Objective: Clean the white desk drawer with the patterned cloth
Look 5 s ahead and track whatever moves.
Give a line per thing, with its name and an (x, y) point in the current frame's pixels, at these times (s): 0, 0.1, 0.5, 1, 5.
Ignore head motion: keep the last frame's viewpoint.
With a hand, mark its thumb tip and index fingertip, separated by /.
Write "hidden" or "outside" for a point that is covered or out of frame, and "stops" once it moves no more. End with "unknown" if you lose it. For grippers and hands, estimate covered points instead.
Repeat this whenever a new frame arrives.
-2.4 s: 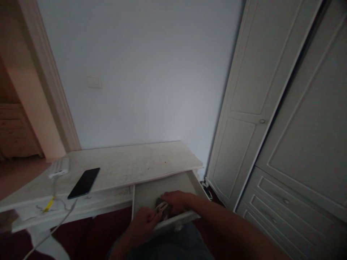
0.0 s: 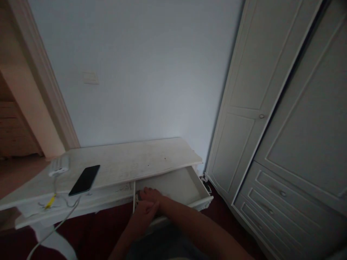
grey patterned cloth: (139, 196) (145, 196) (180, 182) (144, 200) (142, 193)
right hand: (144, 202)/(142, 195) (151, 209)/(147, 197) (181, 189)/(179, 176) (150, 212)/(147, 202) (144, 200)/(144, 189)

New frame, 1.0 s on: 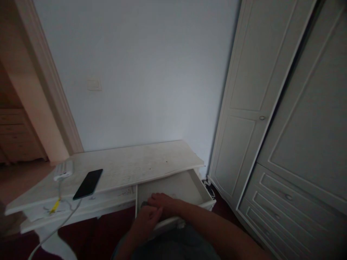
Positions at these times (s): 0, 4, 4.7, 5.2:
grey patterned cloth: (146, 204) (144, 197) (182, 187) (163, 187)
right hand: (153, 216)/(149, 206) (146, 204)/(146, 193) (183, 189)/(179, 181) (164, 189)/(164, 181)

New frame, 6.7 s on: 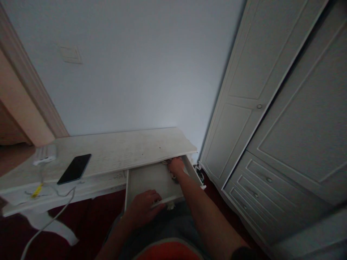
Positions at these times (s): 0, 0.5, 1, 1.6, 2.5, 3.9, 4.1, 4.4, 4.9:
grey patterned cloth: (170, 166) (134, 177) (142, 190) (154, 190) (144, 190) (166, 176) (160, 182) (156, 186) (157, 193)
left hand: (163, 203)/(161, 203) (161, 204)/(159, 203) (161, 204)/(157, 204) (158, 203)/(160, 201) (158, 205)/(159, 199) (158, 187)/(155, 183) (153, 172)/(160, 170) (152, 164)/(163, 166) (153, 166)/(161, 173)
right hand: (171, 164)/(173, 159) (137, 186)/(135, 174) (146, 198)/(142, 196) (160, 198)/(155, 197) (151, 198)/(146, 196) (166, 184)/(165, 172) (162, 177)/(156, 172) (158, 176)/(157, 164) (168, 184)/(171, 169)

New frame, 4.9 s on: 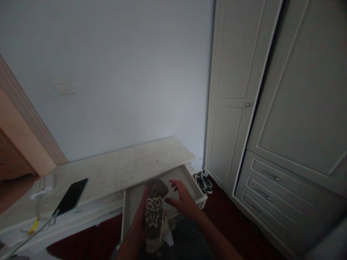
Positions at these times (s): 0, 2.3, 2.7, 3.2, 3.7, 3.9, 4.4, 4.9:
grey patterned cloth: (155, 213) (142, 223) (159, 218) (145, 223) (163, 218) (151, 223) (164, 216) (143, 223)
left hand: (148, 183)/(158, 190) (145, 232)/(144, 213) (158, 225)/(161, 204) (139, 234)/(145, 209) (151, 225)/(161, 207) (138, 234)/(147, 210) (159, 214)/(168, 205) (125, 241)/(141, 217)
right hand: (167, 201)/(169, 183) (170, 204)/(171, 200) stops

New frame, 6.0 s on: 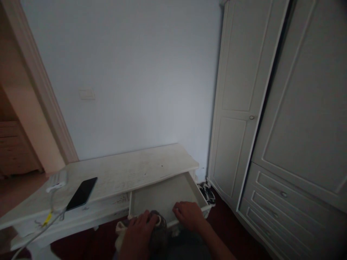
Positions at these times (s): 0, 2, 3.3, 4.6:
grey patterned cloth: (156, 229) (162, 204) (166, 210) (197, 201)
left hand: (144, 243)/(155, 219) (148, 188)/(144, 185) (149, 222)/(152, 226) (144, 229)/(153, 223)

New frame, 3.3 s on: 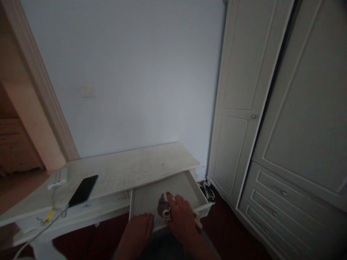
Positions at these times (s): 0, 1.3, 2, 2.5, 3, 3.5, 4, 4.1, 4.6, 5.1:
grey patterned cloth: (166, 208) (197, 199) (196, 198) (150, 219) (187, 198) (169, 208) (196, 183) (192, 177) (205, 193) (202, 186)
left hand: (150, 219)/(152, 223) (145, 226)/(154, 220) (145, 225)/(154, 219) (150, 226)/(153, 227) (144, 226)/(154, 219) (148, 223)/(152, 223) (144, 226)/(153, 220) (144, 227)/(153, 220) (143, 226)/(152, 220) (151, 218)/(152, 223)
right hand: (174, 216)/(167, 196) (196, 202)/(193, 185) (195, 205)/(191, 187) (152, 232)/(150, 210) (190, 206)/(186, 189) (173, 215)/(169, 197) (195, 183)/(195, 176) (191, 175)/(192, 168) (200, 187)/(198, 181) (199, 184)/(197, 182)

